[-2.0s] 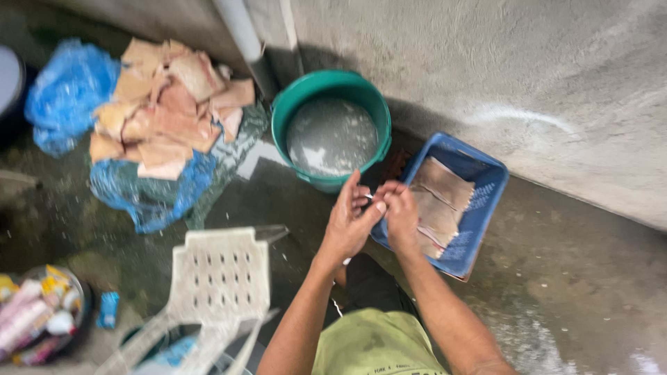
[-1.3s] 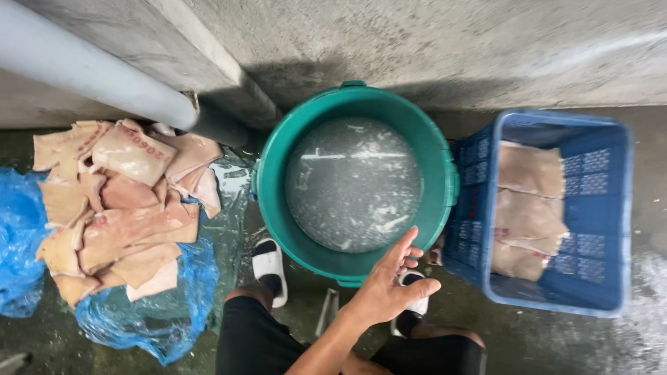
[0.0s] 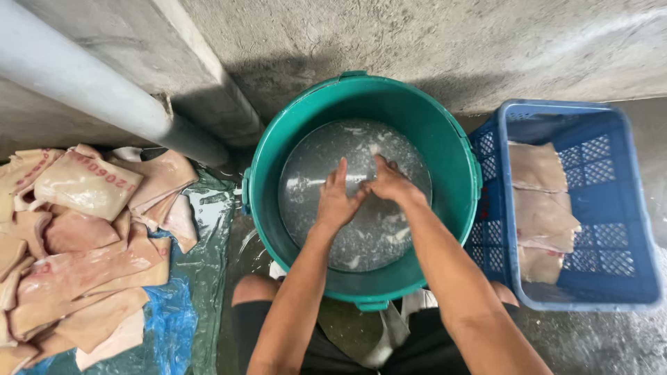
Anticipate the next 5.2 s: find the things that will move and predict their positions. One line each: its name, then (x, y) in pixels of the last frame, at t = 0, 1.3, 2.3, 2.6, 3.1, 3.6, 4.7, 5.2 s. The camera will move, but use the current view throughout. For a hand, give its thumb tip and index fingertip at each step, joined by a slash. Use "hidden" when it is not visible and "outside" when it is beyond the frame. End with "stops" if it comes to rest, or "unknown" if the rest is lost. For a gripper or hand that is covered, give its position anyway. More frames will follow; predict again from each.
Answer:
pork skin piece with red number stamp: hidden hidden (343, 166) (333, 158) (351, 164) (338, 170) (323, 166) (326, 170)
left hand: (367, 193)/(342, 158) (371, 186)/(356, 136) (330, 160)/(330, 160) (349, 191)/(340, 186) (350, 189)/(345, 177) (351, 209)/(341, 193) (356, 194)/(346, 181) (329, 158)/(342, 166)
right hand: (359, 190)/(376, 155) (375, 186)/(382, 174) (381, 172)/(381, 176) (334, 160)/(340, 156) (378, 162)/(370, 169) (350, 154)/(341, 152) (335, 152)/(336, 144) (341, 151)/(331, 152)

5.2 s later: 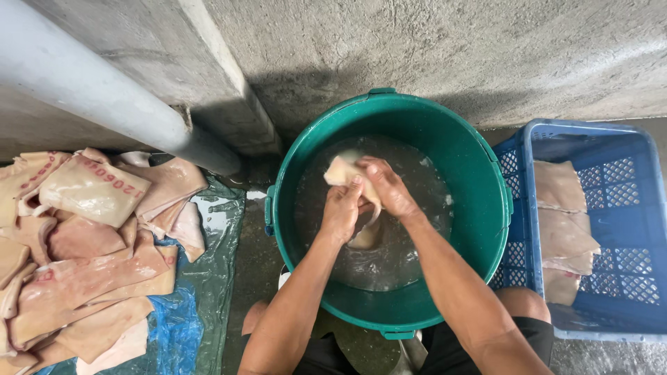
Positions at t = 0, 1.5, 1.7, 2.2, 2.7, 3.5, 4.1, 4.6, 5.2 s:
pork skin piece with red number stamp: (354, 187) (372, 189) (376, 179) (256, 168) (257, 205) (278, 196) stops
left hand: (358, 175)/(370, 183) (382, 188)/(372, 170) (392, 197)/(386, 175) (303, 216)/(293, 204) (260, 215)/(240, 194) (347, 211)/(338, 173) (374, 210)/(381, 179) (370, 204)/(372, 171) (376, 192)/(336, 153)
right hand: (371, 168)/(358, 168) (403, 173)/(374, 181) (380, 167)/(371, 159) (265, 172)/(253, 130) (244, 180)/(248, 177) (357, 184)/(363, 169) (373, 219)/(379, 219) (380, 196)/(374, 196) (403, 183)/(406, 183)

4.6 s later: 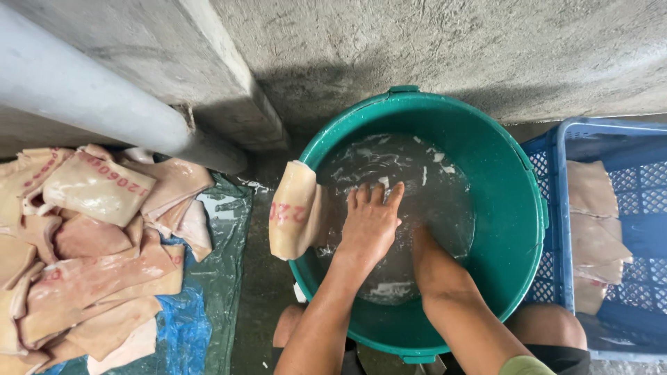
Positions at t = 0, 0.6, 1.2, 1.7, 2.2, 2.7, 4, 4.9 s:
pinkish pork skin piece: hidden (401, 187) (402, 199) (383, 203) (401, 203) (377, 197) (389, 193) (403, 193)
left hand: (398, 220)/(400, 183) (406, 208)/(359, 164) (405, 188)/(401, 187) (352, 172)/(345, 177) (377, 188)/(357, 188) (374, 183)/(371, 189) (380, 188)/(358, 187) (393, 189)/(379, 166)
right hand: (399, 199)/(392, 197) (430, 192)/(433, 190) (422, 175)/(421, 174) (392, 190)/(409, 181) (402, 184)/(415, 174) (396, 189)/(382, 201) (411, 181)/(395, 187) (418, 183)/(412, 174)

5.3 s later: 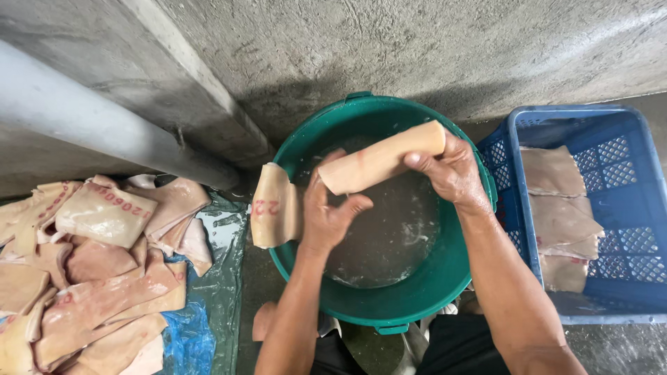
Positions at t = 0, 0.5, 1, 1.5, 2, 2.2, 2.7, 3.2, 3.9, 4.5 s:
pork skin piece with red number stamp: (275, 206) (275, 206) (282, 207) (317, 182) (404, 250) (347, 196) (367, 204) (466, 223) (634, 269) (572, 292)
pinkish pork skin piece: (381, 158) (350, 204) (368, 187) (308, 224) (336, 167) (346, 242) (340, 250) (442, 184) outside (616, 292)
left hand: (372, 204)/(349, 166) (365, 210)/(366, 206) (354, 210)/(360, 217) (356, 209)/(361, 203) (343, 191)/(342, 181) (356, 197)/(363, 182) (354, 203)/(360, 177) (454, 242)/(448, 194) (605, 230)/(606, 224) (549, 271)/(553, 266)
right hand: (407, 160)/(406, 142) (325, 145)/(342, 114) (276, 208)/(284, 190) (330, 170)/(326, 159) (388, 218)/(387, 203) (341, 153)/(354, 154) (381, 194)/(391, 161) (500, 228)/(512, 190) outside (607, 310)/(619, 321)

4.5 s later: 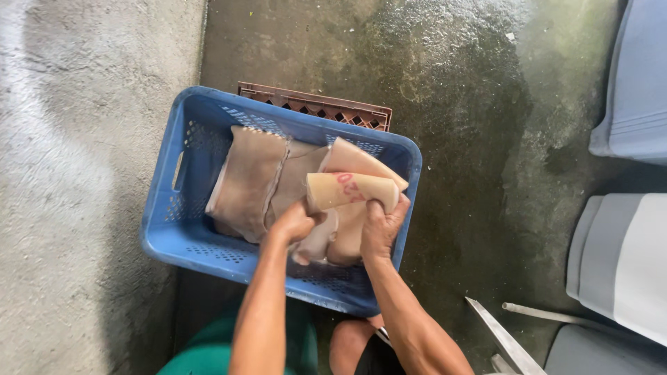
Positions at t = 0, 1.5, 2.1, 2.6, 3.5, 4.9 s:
left hand: (324, 216)/(323, 199) (268, 267)/(200, 249) outside outside outside outside
right hand: (373, 199)/(386, 189) (258, 251)/(260, 211) outside outside outside/(243, 370) outside

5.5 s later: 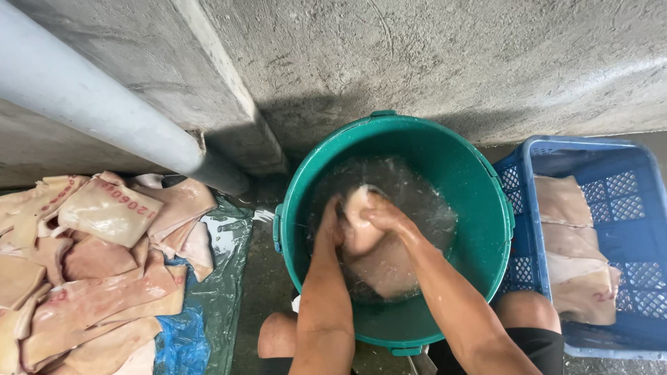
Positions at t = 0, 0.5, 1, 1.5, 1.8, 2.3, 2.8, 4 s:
plain tan pork skin piece: (373, 237) (374, 237) (378, 225) (380, 226) (362, 185) (246, 203) (289, 206) (290, 214)
left hand: (345, 192)/(362, 203) (367, 212)/(363, 224) (370, 211)/(372, 220) (376, 221)/(366, 219) (383, 225)/(381, 213) (230, 214)/(231, 204) (232, 223)/(217, 214) (375, 209)/(376, 184)
right hand: (353, 207)/(353, 211) (380, 229)/(391, 222) (388, 194)/(397, 185) (388, 215)/(384, 210) (382, 169)/(374, 162) (216, 172)/(217, 157) (243, 213)/(242, 203) (387, 200)/(397, 189)

